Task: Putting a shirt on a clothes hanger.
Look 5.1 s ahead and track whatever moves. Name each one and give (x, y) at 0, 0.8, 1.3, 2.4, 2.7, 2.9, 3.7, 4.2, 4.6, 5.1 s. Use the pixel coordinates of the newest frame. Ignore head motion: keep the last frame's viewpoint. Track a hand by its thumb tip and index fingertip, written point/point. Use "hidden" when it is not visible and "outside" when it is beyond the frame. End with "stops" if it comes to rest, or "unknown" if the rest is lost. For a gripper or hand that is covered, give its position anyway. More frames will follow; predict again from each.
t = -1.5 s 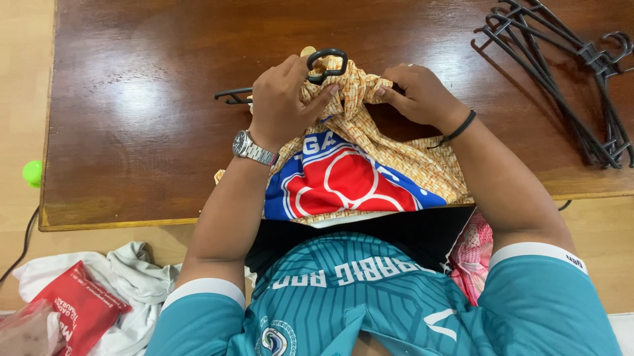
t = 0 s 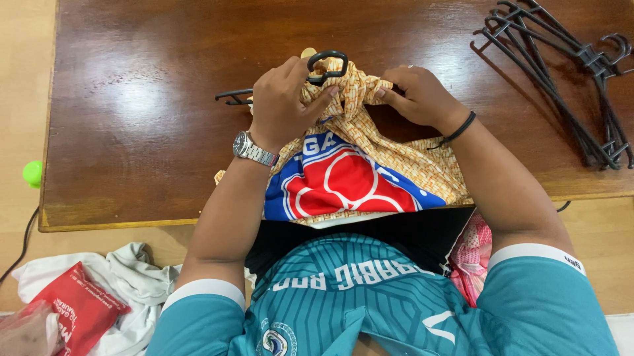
black plastic hanger: (324, 83) (324, 83) (324, 83) (324, 84) (328, 91) (333, 92) (343, 84) (351, 74) stops
left hand: (336, 85)/(315, 71) (338, 86)/(317, 67) (336, 85)/(315, 69) (337, 86)/(318, 65) (351, 96)/(334, 73) (352, 98)/(341, 71) (299, 79)/(312, 78) (327, 77)/(312, 49) (323, 87)/(312, 84) (324, 86)/(313, 84)
right hand: (377, 90)/(391, 95) (377, 91)/(389, 95) (378, 91)/(384, 93) (376, 91)/(364, 82) (364, 100)/(370, 95) (367, 98)/(367, 87) (371, 88)/(382, 85) (382, 82)/(395, 83) stops

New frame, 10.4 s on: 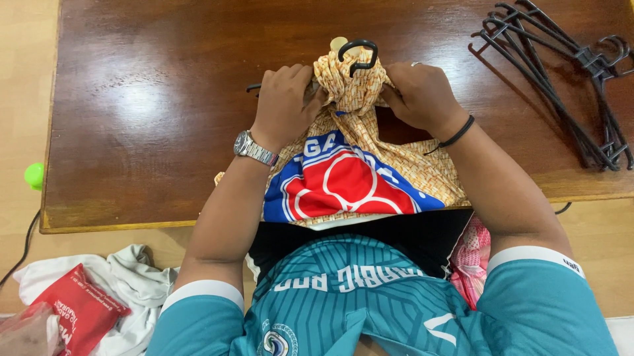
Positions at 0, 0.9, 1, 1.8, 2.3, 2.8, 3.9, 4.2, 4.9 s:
yellow patterned shirt: (350, 158) (350, 158) (350, 158) (349, 157) (347, 151) (346, 151) (345, 134) (352, 128) (352, 135)
black plastic hanger: (351, 78) (351, 79) (352, 78) (353, 77) (353, 75) (353, 75) (373, 46) (388, 23) (410, 46)
left hand: (321, 90)/(313, 85) (321, 89)/(310, 90) (322, 91)/(317, 73) (323, 88)/(314, 75) (278, 58)/(285, 53) (285, 61)/(285, 47) (282, 73)/(246, 25) (283, 72)/(284, 45) (315, 69)/(293, 29)
right hand: (382, 85)/(395, 86) (381, 85)/(396, 86) (380, 84)/(396, 87) (381, 83)/(397, 85) (385, 84)/(396, 84) (383, 84)/(395, 82) (398, 64)/(398, 54) (437, 37)/(444, 49) (429, 54)/(446, 65)

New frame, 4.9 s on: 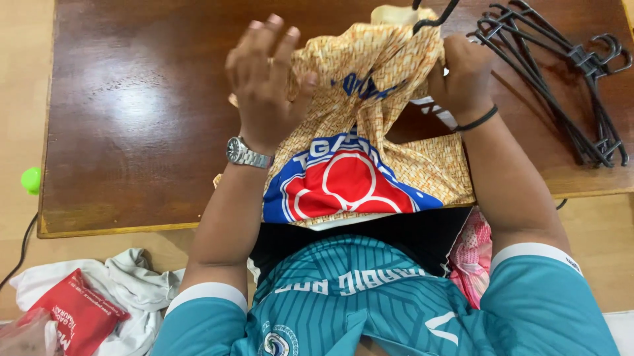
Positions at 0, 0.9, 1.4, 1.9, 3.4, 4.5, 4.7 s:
yellow patterned shirt: (352, 135) (349, 150) (348, 153) (348, 152) (346, 147) (346, 140) (346, 140)
black plastic hanger: (408, 47) (364, 69) (353, 94) (352, 86) (321, 81) (303, 65) (303, 65)
left hand: (315, 70)/(294, 30) (322, 85)/(313, 69) (324, 94)/(322, 96) (282, 55)/(282, 45) (326, 80)/(306, 78) (305, 65)/(291, 60) (305, 64)/(290, 62)
right hand: (427, 55)/(444, 66) (394, 72)/(413, 81) (383, 92)/(400, 94) (382, 88)/(399, 90) (382, 74)/(392, 64) (396, 65)/(413, 30) (415, 52)/(410, 46)

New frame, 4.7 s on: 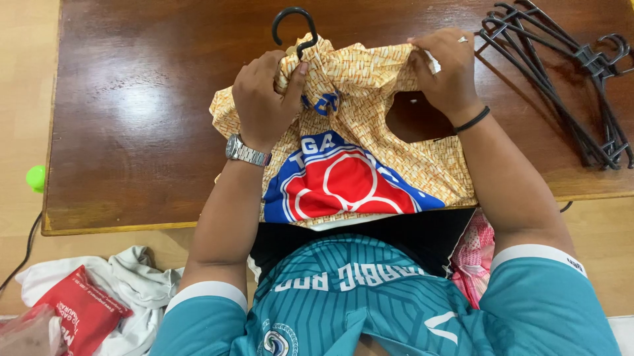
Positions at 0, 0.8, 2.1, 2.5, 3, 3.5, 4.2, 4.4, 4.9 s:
black plastic hanger: (302, 65) (296, 61) (333, 71) (345, 84) (333, 71) (328, 70) (305, 60) (313, 63) (341, 82)
left hand: (305, 64)/(289, 62) (296, 62)/(281, 56) (325, 81)/(313, 62) (330, 92)/(323, 85) (323, 78)/(309, 84) (318, 77)/(306, 77) (295, 63)/(283, 55) (303, 68)/(292, 62) (331, 87)/(320, 82)
right hand: (416, 51)/(411, 44) (438, 36)/(433, 36) (365, 90)/(370, 64) (382, 77)/(380, 75) (367, 97)/(369, 98) (438, 43)/(442, 15) (443, 34)/(444, 39) (440, 42)/(449, 19) (392, 76)/(395, 74)

